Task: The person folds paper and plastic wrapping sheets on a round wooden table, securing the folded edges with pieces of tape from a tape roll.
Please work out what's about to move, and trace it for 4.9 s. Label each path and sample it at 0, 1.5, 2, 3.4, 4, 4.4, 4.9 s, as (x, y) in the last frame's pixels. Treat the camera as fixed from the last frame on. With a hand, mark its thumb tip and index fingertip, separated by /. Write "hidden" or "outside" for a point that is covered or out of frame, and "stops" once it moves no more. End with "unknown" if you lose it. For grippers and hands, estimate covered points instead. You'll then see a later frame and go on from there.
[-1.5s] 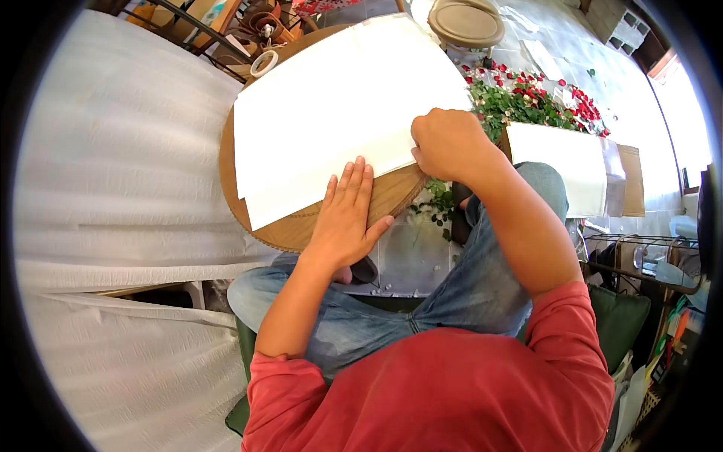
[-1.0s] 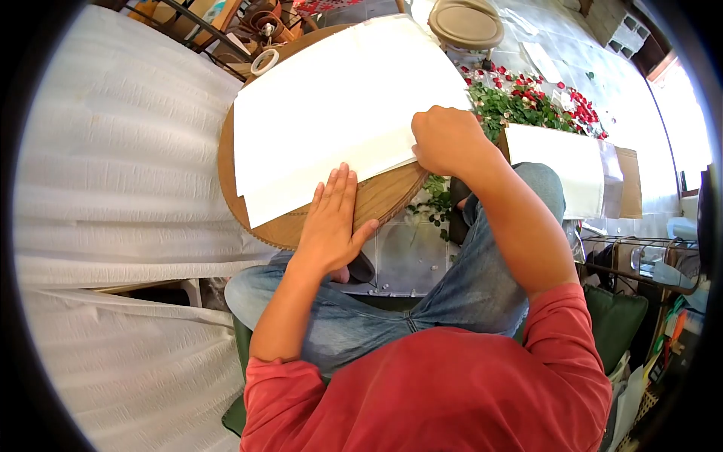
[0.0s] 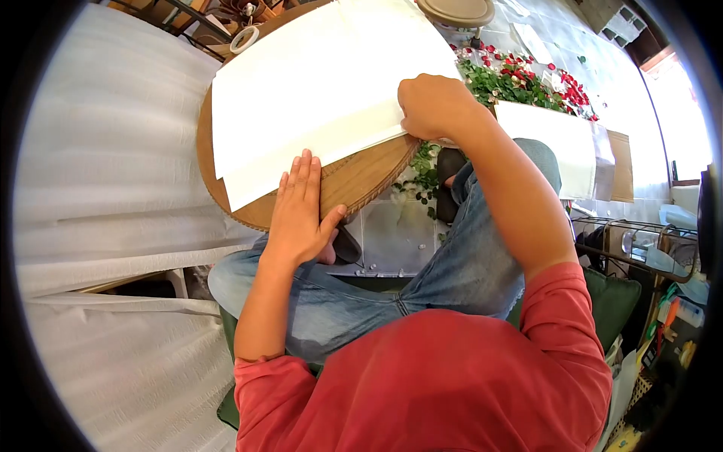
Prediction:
white paper sheet with clear plastic edge: (325, 104) (325, 104) (325, 104) (278, 129) (369, 190) (556, 134) (558, 141)
white tape roll: (447, 139) (450, 134) (449, 140) (310, 279) (306, 284) (315, 276) (312, 267)
left hand: (341, 206)/(313, 158) (402, 123)/(392, 123) (406, 123)/(393, 125) (300, 265)/(297, 255) (295, 265)/(293, 257) (304, 259)/(301, 250) (298, 249)/(297, 242)
right hand: (415, 118)/(417, 109) (424, 115)/(427, 107) (422, 118)/(424, 112) (392, 165)/(357, 148) (510, 125)/(505, 119) (606, 173)/(605, 165) (583, 190)/(583, 192)

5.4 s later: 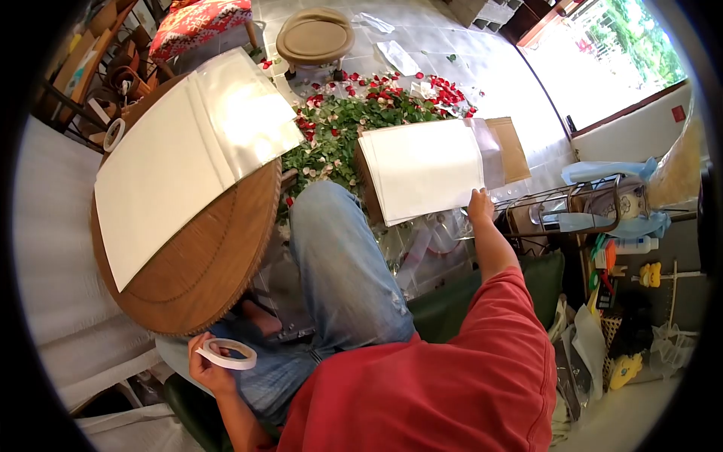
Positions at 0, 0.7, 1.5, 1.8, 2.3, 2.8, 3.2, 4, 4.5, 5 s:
white paper sheet with clear plastic edge: (427, 169) (411, 177) stops
white paper sheet with clear plastic edge: (172, 172) (172, 172) (172, 172) (172, 172) (156, 162) (155, 164) (147, 186) (174, 200) (167, 194) (167, 194)
white tape roll: (229, 354) (233, 355) (213, 316) (214, 329) (219, 339) (222, 337) (218, 340) (197, 309) (173, 284) (169, 296)
left hand: (212, 341)/(207, 333) (216, 343)/(211, 335) (191, 308)/(189, 297) (198, 317)/(190, 308) (205, 328)/(198, 318) (207, 327)/(200, 317) (205, 331)/(195, 319) (178, 304)/(172, 298) (155, 284)/(147, 280) (139, 256)/(129, 241)
right hand: (474, 200)/(473, 197) (398, 198)/(422, 179) (210, 218)/(192, 181) (191, 217)/(179, 204) (194, 198)/(184, 190) (179, 202)/(182, 195) (186, 237)/(177, 232) (205, 249)/(205, 244) (234, 279)/(226, 264) (364, 200)/(364, 188)

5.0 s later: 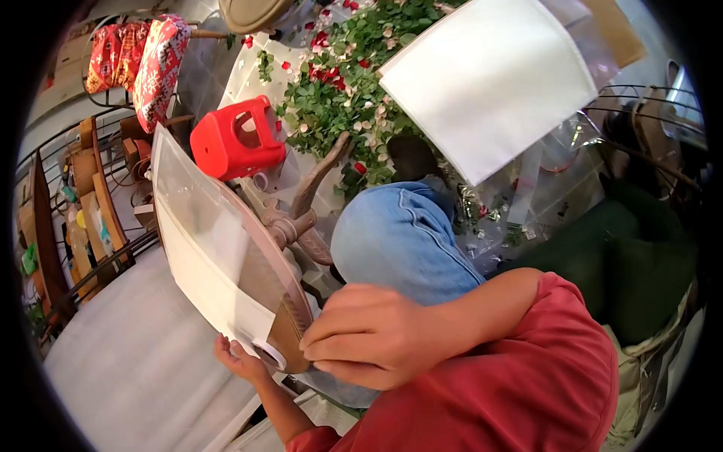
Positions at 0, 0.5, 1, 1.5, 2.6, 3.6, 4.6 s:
white tape roll: (269, 354) (268, 355) (269, 349) (255, 386) (238, 344) (263, 317) hidden
left hand: (232, 342)/(220, 335) (241, 351)/(230, 345) (265, 358)/(263, 358) (259, 387)/(253, 384) (247, 367)/(253, 368) (253, 356)/(258, 358) (254, 356)/(258, 358)
right hand: (326, 367)/(318, 358) (299, 304)/(284, 294) (262, 389)/(245, 381) (248, 391)/(261, 384) (234, 346)/(238, 334) (257, 321)/(260, 308) (257, 318)/(261, 308)

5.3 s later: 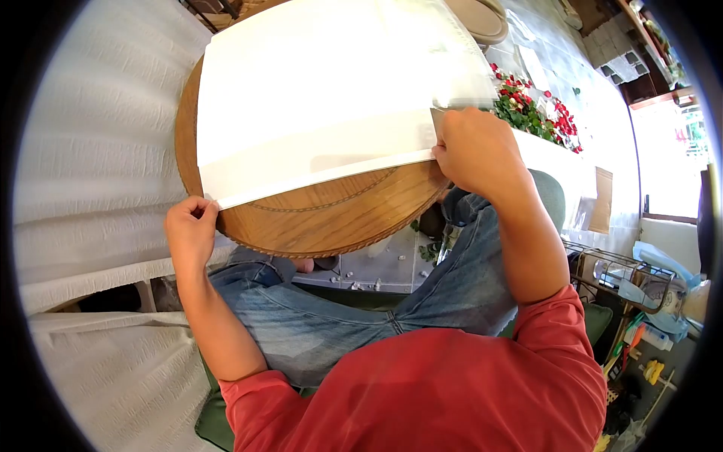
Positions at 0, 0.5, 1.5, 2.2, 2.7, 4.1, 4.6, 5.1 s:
white tape roll: hidden hidden hidden hidden hidden (461, 183) (321, 234) (262, 247)
left hand: (212, 203)/(209, 212) (212, 202)/(209, 210) (200, 203)/(193, 193) (267, 226)/(226, 197) (393, 163)/(388, 155) (430, 152)/(415, 158) (306, 231)/(301, 215) (251, 232)/(263, 231)
right hand: (444, 145)/(457, 147) (455, 148)/(454, 144) (451, 145)/(453, 142) (454, 145)/(452, 140) (450, 148)/(448, 137) (474, 136)/(470, 125) (377, 240)/(362, 165) (435, 217)/(414, 197)

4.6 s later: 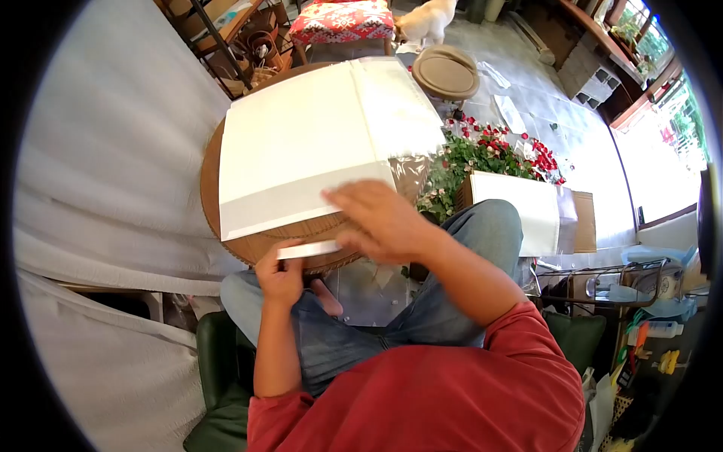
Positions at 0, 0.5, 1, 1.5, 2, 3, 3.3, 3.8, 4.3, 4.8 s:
white paper sheet with clear plastic edge: (307, 164) (314, 173) (328, 179) (509, 190) (514, 219) (520, 212) stops
white tape roll: (308, 251) (265, 263) (261, 260) (261, 262) (271, 255) (264, 251) (273, 250) (319, 231) (381, 152) (381, 152)
round wooden table: (314, 165) (314, 165) (314, 165) (314, 165) (314, 165) (314, 165) (314, 165) (314, 165) (314, 165) (323, 153)
left hand: (298, 249)/(295, 238) (257, 252)/(267, 252) (256, 249)/(266, 250) (251, 249)/(257, 249) (249, 250)/(256, 245) (240, 250)/(243, 246) (249, 251)/(255, 246) (307, 223)/(301, 230) (270, 221)/(255, 212) (238, 204)/(215, 200)
right hand: (340, 241)/(328, 191) (396, 239)/(378, 224) (450, 196)/(442, 185) (578, 223)/(576, 215) (567, 241)/(565, 240) (498, 228)/(510, 212) (497, 220)/(510, 207) (353, 175)/(344, 146) (394, 150)/(417, 130) (396, 160)/(411, 155)

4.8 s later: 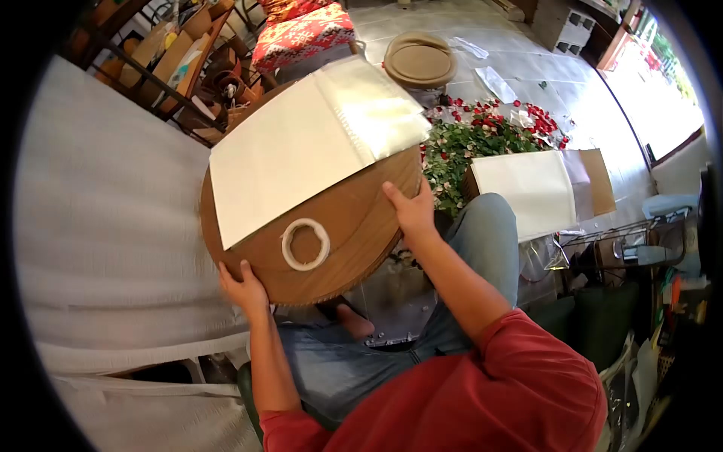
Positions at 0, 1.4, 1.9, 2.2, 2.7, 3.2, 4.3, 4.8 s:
white tape roll: hidden hidden (315, 167) (317, 166) (282, 193) (236, 213) (306, 271) (309, 274)
round wooden table: (312, 190) (370, 122) (370, 122) (370, 122) (358, 142) (341, 153) (344, 200) (344, 200)
left hand: (242, 262)/(220, 262) (331, 173)/(323, 166) (326, 164)/(326, 165) (325, 169)/(325, 171) (284, 198)/(286, 194) (242, 201)/(257, 192) (318, 294)/(299, 270) (319, 296)/(301, 275)
right hand: (386, 182)/(401, 170) (488, 115)/(490, 126) (480, 117)/(479, 125) (477, 117)/(478, 124) (461, 119)/(456, 124) (446, 147)/(449, 143) (482, 390)/(488, 384) (483, 405)/(484, 392)

